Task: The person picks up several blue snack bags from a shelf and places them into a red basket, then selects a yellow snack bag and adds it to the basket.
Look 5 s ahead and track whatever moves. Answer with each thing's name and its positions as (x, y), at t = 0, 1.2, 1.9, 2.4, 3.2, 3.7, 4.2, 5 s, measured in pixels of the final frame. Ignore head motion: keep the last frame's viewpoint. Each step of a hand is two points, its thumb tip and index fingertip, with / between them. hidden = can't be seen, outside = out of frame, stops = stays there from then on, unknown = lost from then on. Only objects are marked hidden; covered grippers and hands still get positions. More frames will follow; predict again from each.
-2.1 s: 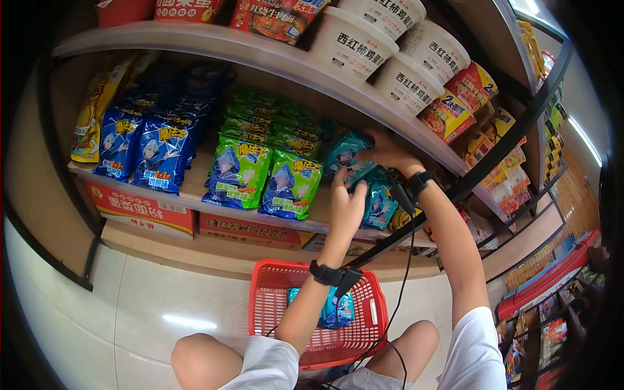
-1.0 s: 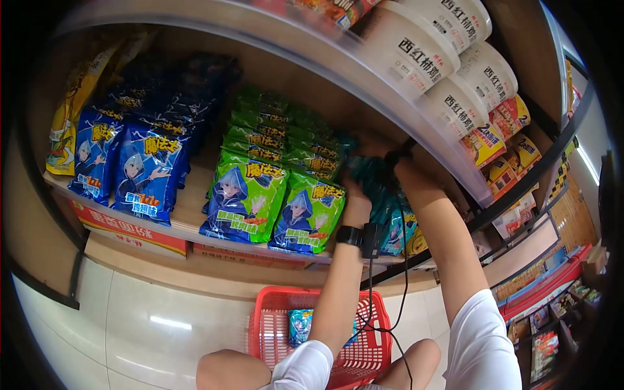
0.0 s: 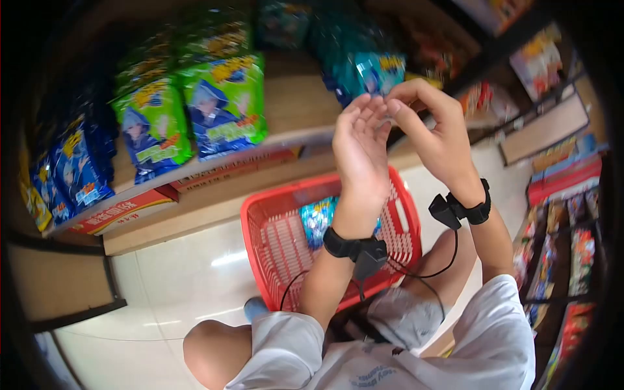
teal snack bags, second bunch: (317, 220) (324, 219) (337, 199) (335, 96) (275, 25) (276, 21) (284, 26) (287, 28)
left hand: (352, 106)/(367, 95) (324, 221)/(319, 221) (332, 210)/(318, 182) (322, 142)/(290, 124) (285, 40)/(281, 36) (281, 48)/(286, 40) (285, 47)/(292, 38) (374, 133)/(385, 140)
right hand: (396, 108)/(395, 100) (331, 230)/(334, 223) (350, 203)/(352, 161) (361, 100)/(363, 56) (290, 21)/(287, 4) (290, 13)/outside (283, 4)/outside (414, 138)/(414, 150)

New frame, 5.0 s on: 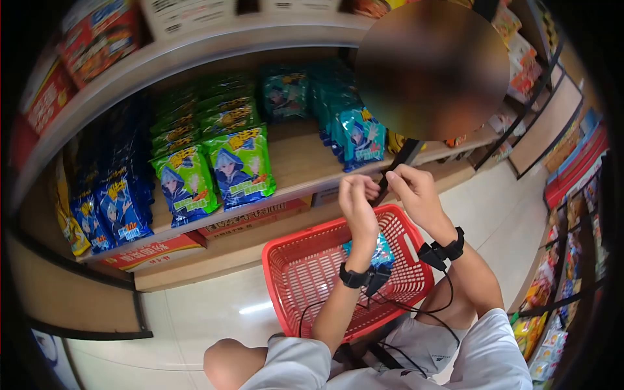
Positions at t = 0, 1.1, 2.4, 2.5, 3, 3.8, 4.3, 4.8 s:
teal snack bags, third bunch: (377, 253) (377, 253) (368, 252) (368, 251) (365, 252) (392, 226) (388, 168) (318, 122)
left hand: (358, 177)/(368, 181) (353, 254)/(347, 250) (353, 242)/(347, 254) (355, 241)/(347, 254) (364, 244)/(369, 244) (397, 230)/(368, 212) (393, 194)/(348, 149) (330, 132)/(295, 105)
right hand: (390, 176)/(394, 185) (379, 294)/(371, 292) (368, 247)/(366, 248) (367, 248)/(365, 249) (367, 250)/(364, 249) (391, 237)/(395, 217) (380, 203)/(394, 168) (317, 141)/(338, 109)

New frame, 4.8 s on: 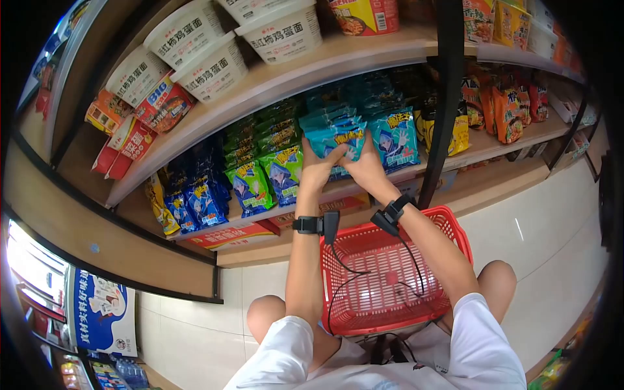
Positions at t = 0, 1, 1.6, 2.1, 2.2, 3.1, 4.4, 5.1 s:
teal snack bags, third bunch: (335, 138) (332, 123) (339, 142) (345, 141) (345, 141) (352, 143) stops
left hand: (346, 146)/(320, 125) (336, 127)/(313, 126) (386, 154)/(369, 145) (350, 163)/(328, 154) (352, 167)/(330, 155) (382, 165)/(353, 156) (281, 182)/(272, 160) (379, 185)/(366, 175)
right hand: (337, 154)/(358, 123) (341, 162)/(342, 143) (398, 157)/(415, 132) (364, 177)/(368, 149) (363, 180)/(368, 152) (370, 170)/(374, 139) (271, 199)/(262, 178) (383, 212)/(379, 193)

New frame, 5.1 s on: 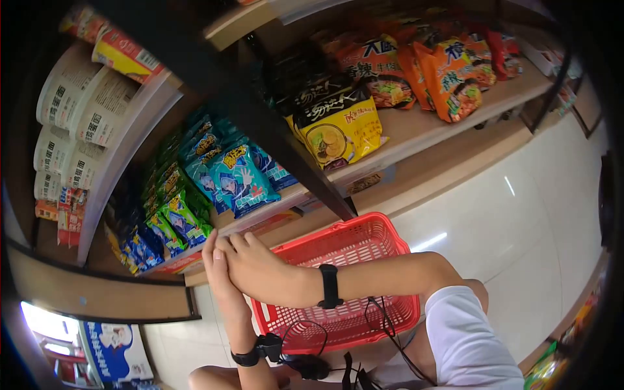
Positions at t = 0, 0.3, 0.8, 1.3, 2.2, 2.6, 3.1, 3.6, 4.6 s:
red shopping basket: (333, 285) (333, 285) (333, 285) (333, 285) (335, 283) (331, 282) (337, 280) (350, 274) (344, 271)
left hand: (212, 252)/(216, 231) (239, 276)/(245, 269) (238, 265)/(242, 265) (236, 268)/(251, 269) (257, 280)/(261, 283) (258, 280)/(260, 282) (263, 294)/(266, 284) (279, 282)/(278, 271) (222, 236)/(212, 222)
right hand: (238, 270)/(228, 251) (274, 292)/(264, 281) (289, 274)/(284, 269) (285, 297)/(284, 286) (294, 286)/(283, 263) (216, 268)/(186, 249) (175, 278)/(175, 259) (191, 268)/(192, 251) (214, 176)/(216, 150)

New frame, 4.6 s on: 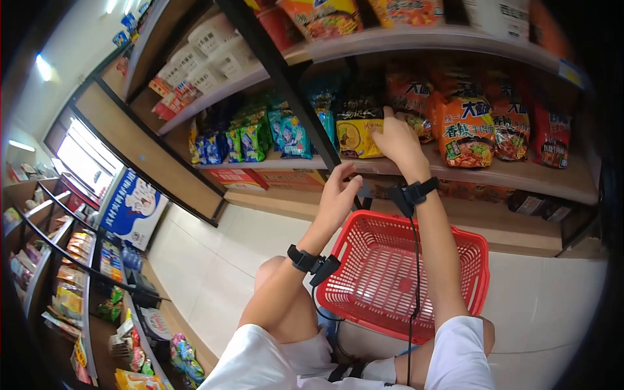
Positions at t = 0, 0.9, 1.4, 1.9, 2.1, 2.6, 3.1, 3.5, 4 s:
yellow and black noodle bag: (361, 133) (369, 134) (375, 131) (376, 138) (376, 139) (379, 156) (396, 186) (409, 208) (421, 285)
left hand: (359, 178)/(352, 163) (353, 173)/(335, 145) (359, 165)/(336, 137) (357, 165)/(334, 136) (358, 168)/(335, 139) (357, 174)/(345, 155) (380, 201)/(373, 189) (400, 220)/(394, 214) (406, 292)/(410, 291)
right hand: (377, 130)/(388, 113) (381, 146)/(393, 130) (377, 145)/(387, 132) (375, 147)/(384, 137) (378, 145)/(387, 137) (390, 165)/(399, 154) (409, 193)/(420, 182) (420, 210)/(427, 201) (435, 293)/(443, 285)

